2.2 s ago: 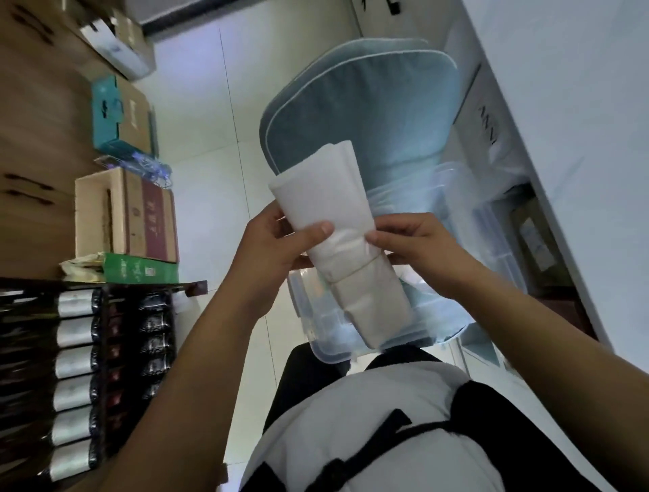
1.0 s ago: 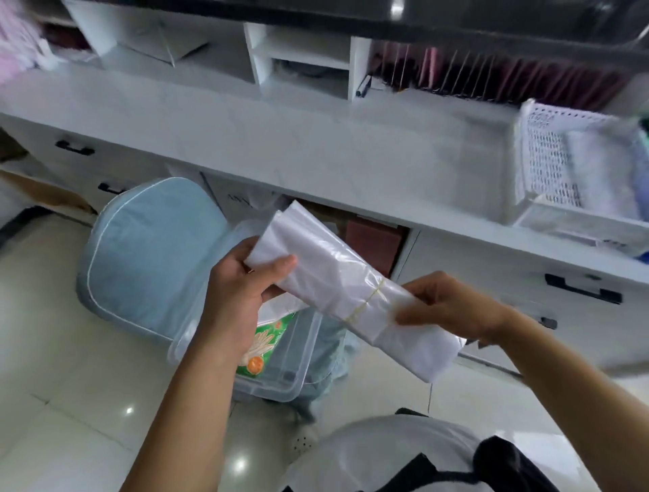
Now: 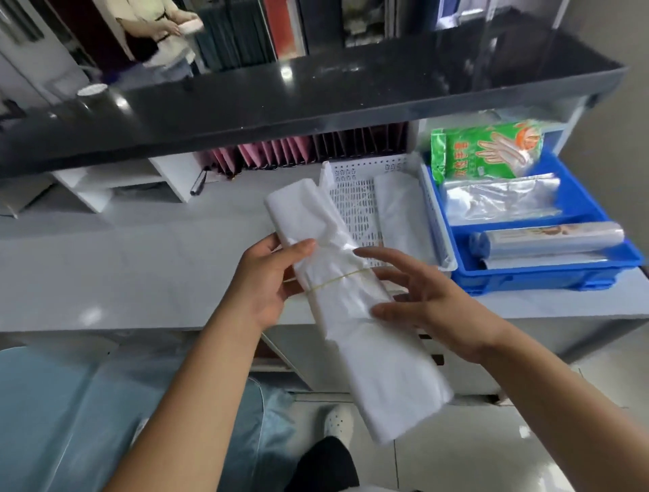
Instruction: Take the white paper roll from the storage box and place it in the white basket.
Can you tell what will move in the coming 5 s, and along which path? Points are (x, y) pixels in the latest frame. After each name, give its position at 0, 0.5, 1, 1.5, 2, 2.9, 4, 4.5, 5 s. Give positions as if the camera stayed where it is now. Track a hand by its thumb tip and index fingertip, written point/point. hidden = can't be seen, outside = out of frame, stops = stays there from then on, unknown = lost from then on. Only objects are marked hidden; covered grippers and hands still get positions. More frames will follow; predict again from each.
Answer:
white rubber-banded bag bundle: (353, 304) (373, 241) (355, 240) (352, 244) (343, 238) (355, 215) stops
white rubber-banded bag bundle: (157, 447) (157, 447) (157, 447) (157, 447) (157, 447) (157, 447) (166, 430) (188, 438) (100, 463)
left hand: (315, 244)/(314, 233) (311, 209)/(309, 197) (319, 230)/(323, 206) (317, 226)/(320, 209) (316, 230)/(316, 222) (193, 383)/(184, 367) outside outside outside
right hand: (374, 310)/(361, 248) (363, 226)/(360, 191) (355, 237)/(345, 205) (335, 211)/(340, 189) (326, 226)/(334, 206) (239, 279)/(245, 260) (173, 428)/(178, 412) (184, 421)/(183, 421) (107, 445)/(116, 441)

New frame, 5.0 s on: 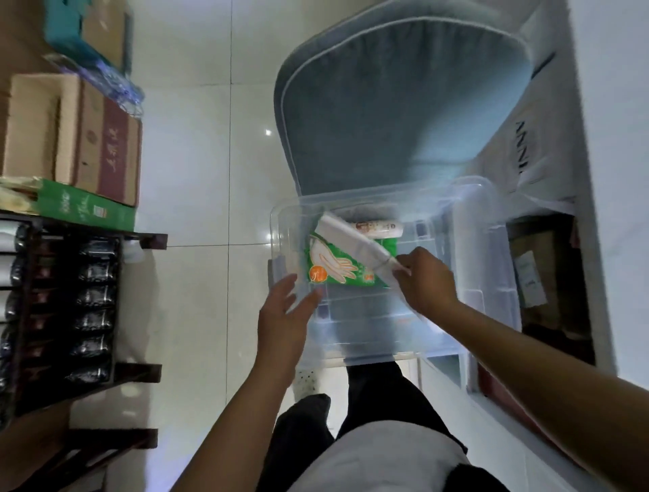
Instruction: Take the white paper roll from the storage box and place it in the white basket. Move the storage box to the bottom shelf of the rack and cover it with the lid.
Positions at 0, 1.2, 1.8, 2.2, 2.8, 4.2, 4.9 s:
white rubber-banded bag bundle: (373, 256) hidden hidden outside outside outside outside
clear plastic storage box: (393, 272) (393, 272) (393, 272) (393, 272) (393, 272) (393, 272) (379, 273)

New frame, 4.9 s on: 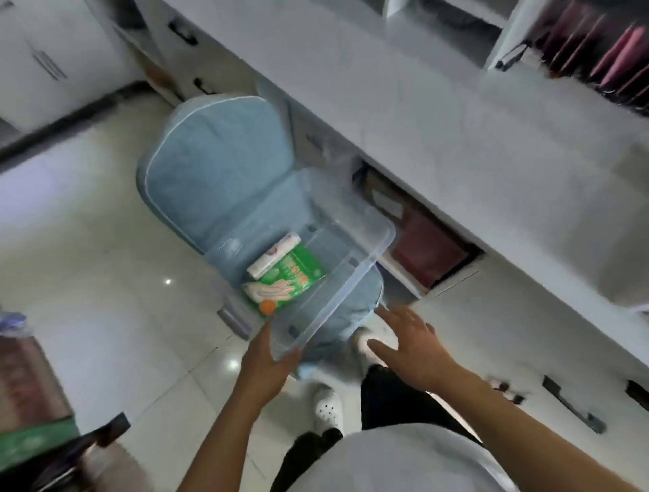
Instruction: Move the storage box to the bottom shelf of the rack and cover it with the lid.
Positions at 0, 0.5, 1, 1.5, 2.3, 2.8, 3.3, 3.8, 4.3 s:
clear plastic storage box: (299, 264) (311, 264) (290, 295) (270, 314) (416, 462) outside outside outside outside
left hand: (305, 350)/(279, 313) (248, 315)/(234, 312) (193, 328)/(197, 326) (149, 348)/(154, 350) (355, 372)/(351, 383) outside outside outside outside
right hand: (369, 339)/(374, 304) (325, 307)/(328, 298) (311, 231)/(315, 218) (310, 241)/(319, 254) outside outside unknown

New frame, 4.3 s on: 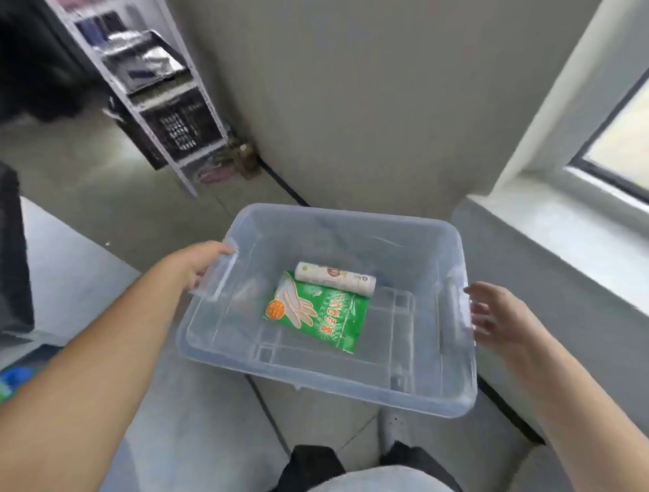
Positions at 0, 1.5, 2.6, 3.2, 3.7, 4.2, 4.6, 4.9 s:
clear plastic storage box: (333, 308) (85, 116) outside (10, 63) (67, 104) (101, 130) (98, 132) (90, 131)
left hand: (235, 252)/(229, 260) (23, 155)/(29, 163) outside (4, 71)/(1, 72) (64, 101)/(67, 105) (95, 128)/(101, 128) (94, 129)/(101, 127) (85, 128)/(94, 123)
right hand: (462, 293)/(461, 296) (126, 88)/(130, 90) (30, 52)/(31, 54) (54, 70)/(52, 73) (90, 115)/(90, 120) (128, 143)/(128, 146) (128, 142)/(130, 146) (132, 135)/(138, 125)

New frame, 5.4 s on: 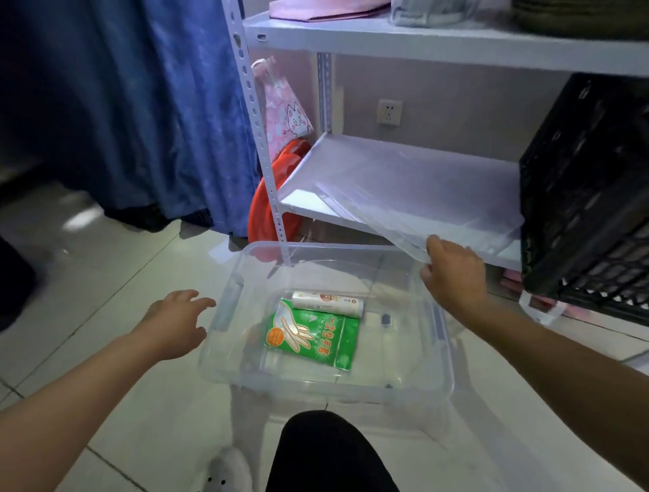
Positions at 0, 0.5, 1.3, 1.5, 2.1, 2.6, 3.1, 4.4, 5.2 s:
clear plastic lid: (416, 208) (333, 182) (329, 319) (326, 320) (340, 316) (338, 314) (319, 311) (332, 315) (329, 308)
left hand: (205, 327)/(213, 296) (245, 218)/(194, 185) (231, 305)/(224, 282) (227, 310)/(223, 283) (235, 309)/(220, 293) (236, 306)/(218, 295) (308, 365)/(306, 316) (270, 351)/(283, 311) (216, 352)/(217, 333)
right hand: (434, 267)/(433, 260) (498, 147)/(520, 116) (409, 280)/(420, 258) (422, 310)/(423, 284) (324, 319)/(334, 291) (325, 318)/(335, 291) (388, 296)/(414, 271) (431, 346)/(448, 333) (432, 372)/(438, 359)

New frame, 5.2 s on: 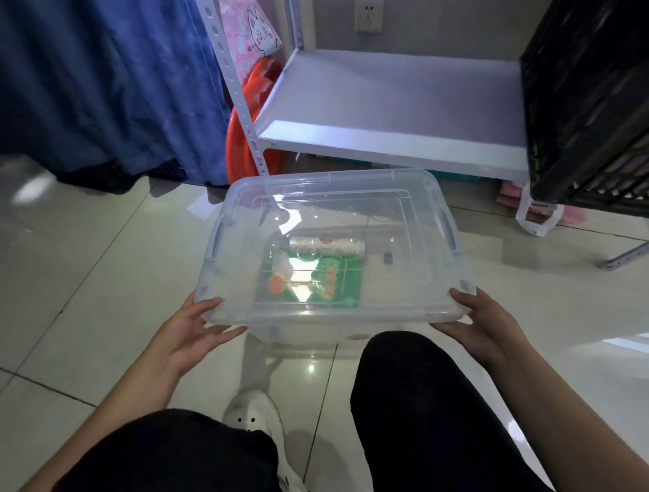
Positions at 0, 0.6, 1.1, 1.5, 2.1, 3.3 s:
clear plastic storage box: (333, 262) (415, 124) (463, 63) (473, 45) (439, 32) (408, 35)
clear plastic lid: (335, 243) (387, 109) (439, 36) (446, 25) outside outside
left hand: (221, 305)/(218, 286) (177, 172)/(208, 177) (241, 117)/(251, 108) (274, 146)/(254, 90) (302, 30)/outside (323, 68)/outside
right hand: (449, 292)/(451, 280) (586, 224)/(562, 196) (628, 141)/(607, 120) (561, 151)/(567, 129) (559, 26)/outside (470, 88)/outside

